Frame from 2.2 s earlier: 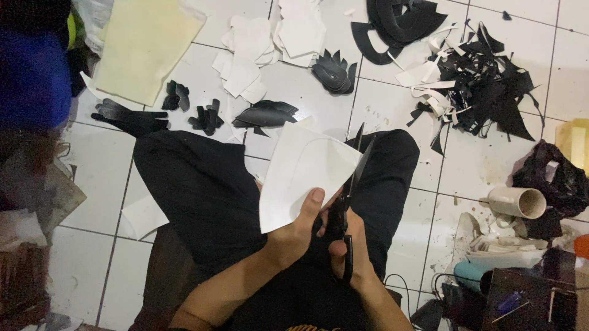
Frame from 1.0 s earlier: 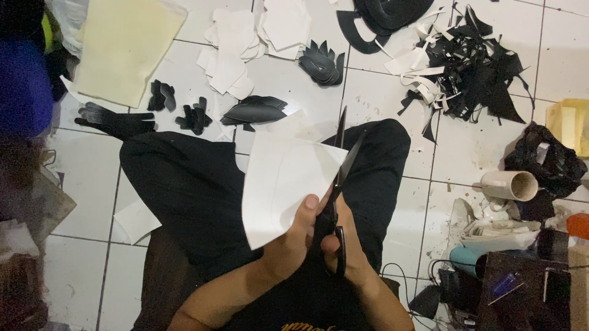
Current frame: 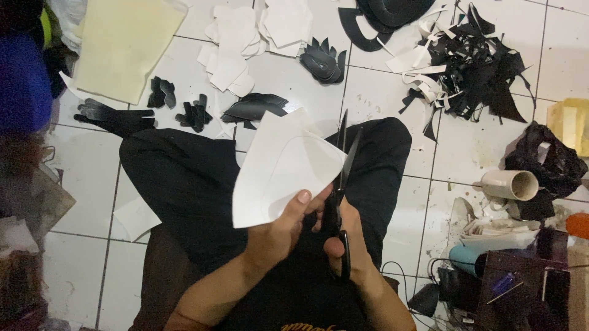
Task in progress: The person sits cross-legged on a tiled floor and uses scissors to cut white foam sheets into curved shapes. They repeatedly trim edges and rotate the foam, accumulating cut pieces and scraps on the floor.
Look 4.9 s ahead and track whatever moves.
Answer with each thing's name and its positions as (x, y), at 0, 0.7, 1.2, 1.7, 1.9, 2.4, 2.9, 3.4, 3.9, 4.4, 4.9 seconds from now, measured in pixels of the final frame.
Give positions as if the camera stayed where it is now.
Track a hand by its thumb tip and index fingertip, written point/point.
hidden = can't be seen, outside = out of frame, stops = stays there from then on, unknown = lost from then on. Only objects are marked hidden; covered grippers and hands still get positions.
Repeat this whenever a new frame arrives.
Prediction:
black scissors: (338, 197) (332, 206) (327, 207) (334, 210) (323, 202) (321, 197) (319, 202) (315, 206) (316, 213) stops
white foam sheet: (284, 169) (263, 161) (268, 168) (261, 149) (272, 139) (281, 140) (275, 133) (270, 136) (262, 151) (266, 170) (269, 178)
left hand: (310, 195)/(324, 180) (276, 187)/(271, 139) (277, 195)/(287, 165) (254, 176)/(254, 126) (280, 186)/(241, 143) (309, 169)/(286, 144) (301, 162)/(284, 132) (300, 167)/(279, 123) (292, 174)/(277, 120) (294, 183)/(283, 132) (299, 195)/(292, 142)
right hand: (323, 227)/(317, 210) (331, 254)/(331, 242) (334, 260)/(323, 237) (338, 256)/(330, 244) (330, 236)/(311, 235) (324, 239)/(298, 205) (323, 247)/(313, 235) (321, 252)/(313, 237) (318, 257)/(317, 246) (314, 260)/(310, 243) (312, 247)/(291, 203)

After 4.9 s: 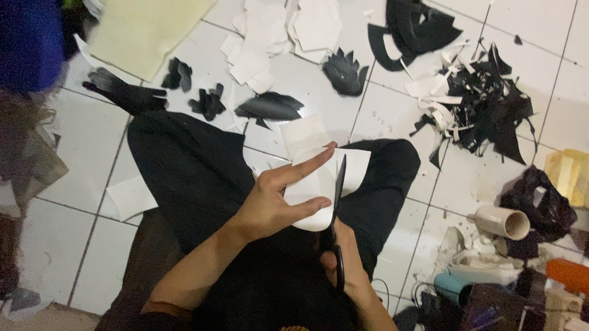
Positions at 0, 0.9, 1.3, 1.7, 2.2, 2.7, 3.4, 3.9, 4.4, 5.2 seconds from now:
black scissors: (332, 223) (364, 178) (366, 180) (361, 174) (364, 173) (353, 151) (323, 215) stops
white foam sheet: (313, 187) (255, 159) (254, 74) (259, 87) stops
white foam sheet: (303, 136) (303, 136) (303, 136) (289, 136) (312, 119) (300, 141) (274, 132) (290, 146) (296, 147) (304, 163)
left hand: (325, 205)/(328, 151) (259, 142)/(253, 136) (241, 81)/(240, 84) (294, 137)/(292, 120) (293, 132)/(299, 127) (303, 169)/(305, 146) (284, 167)/(275, 130) (295, 183)/(292, 146) (298, 184)/(296, 146) (303, 196)/(303, 155)
right hand: (332, 260)/(306, 210) (369, 183)/(344, 197) (370, 180)/(348, 195) (360, 174)/(342, 191) (350, 173)/(343, 185) (317, 172)/(326, 161) (320, 259)/(305, 225) (322, 266)/(309, 230) (324, 266)/(315, 239) (321, 254)/(319, 239)

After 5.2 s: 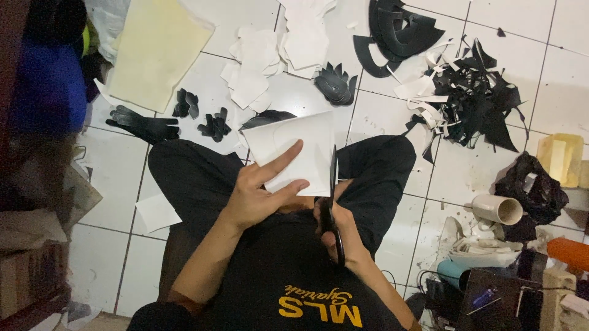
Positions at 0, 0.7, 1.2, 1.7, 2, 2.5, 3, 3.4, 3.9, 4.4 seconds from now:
black scissors: (330, 202) (327, 203) (332, 201) (332, 196) (333, 195) (332, 188) (332, 189) (327, 197) (329, 198) (322, 195)
white foam sheet: (294, 153) (294, 155) (299, 169) (299, 174) (298, 174) (298, 156) (293, 157) (282, 150) (287, 150) (277, 128)
left hand: (300, 185)/(295, 146) (301, 188)/(297, 148) (303, 197)/(303, 158) (300, 202)/(305, 163) (291, 197)/(278, 139) (311, 174)/(303, 145) (308, 180)/(299, 155) (283, 170)/(280, 140) (303, 200)/(309, 168) (319, 171)/(307, 148)
right hand: (327, 240)/(326, 227) (324, 233)/(319, 223) (323, 228)/(320, 226) (328, 226)/(318, 216) (333, 228)/(323, 223) (319, 220)/(315, 217) (321, 223)/(316, 217) (324, 230)/(321, 227) (333, 228)/(316, 229) (319, 227)/(314, 228)

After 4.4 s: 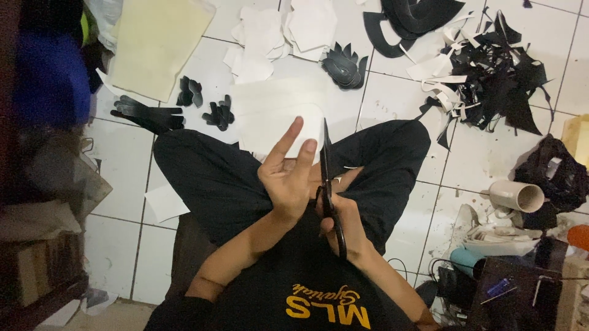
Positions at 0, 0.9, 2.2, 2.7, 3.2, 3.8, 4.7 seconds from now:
white foam sheet: (279, 118) (283, 124) (287, 124) (290, 121) (287, 125) (287, 138) (291, 165)
left hand: (323, 162)/(311, 138) (313, 158)/(300, 130) (309, 150)/(297, 120) (307, 145)/(292, 113) (302, 146)/(289, 106) (302, 156)/(291, 109) (297, 163)/(301, 140)
right hand: (324, 221)/(319, 220) (324, 213)/(321, 213) (325, 214)/(319, 209) (322, 220)/(319, 218) (322, 231)/(319, 222) (312, 227)/(323, 224) (321, 225)/(320, 218)

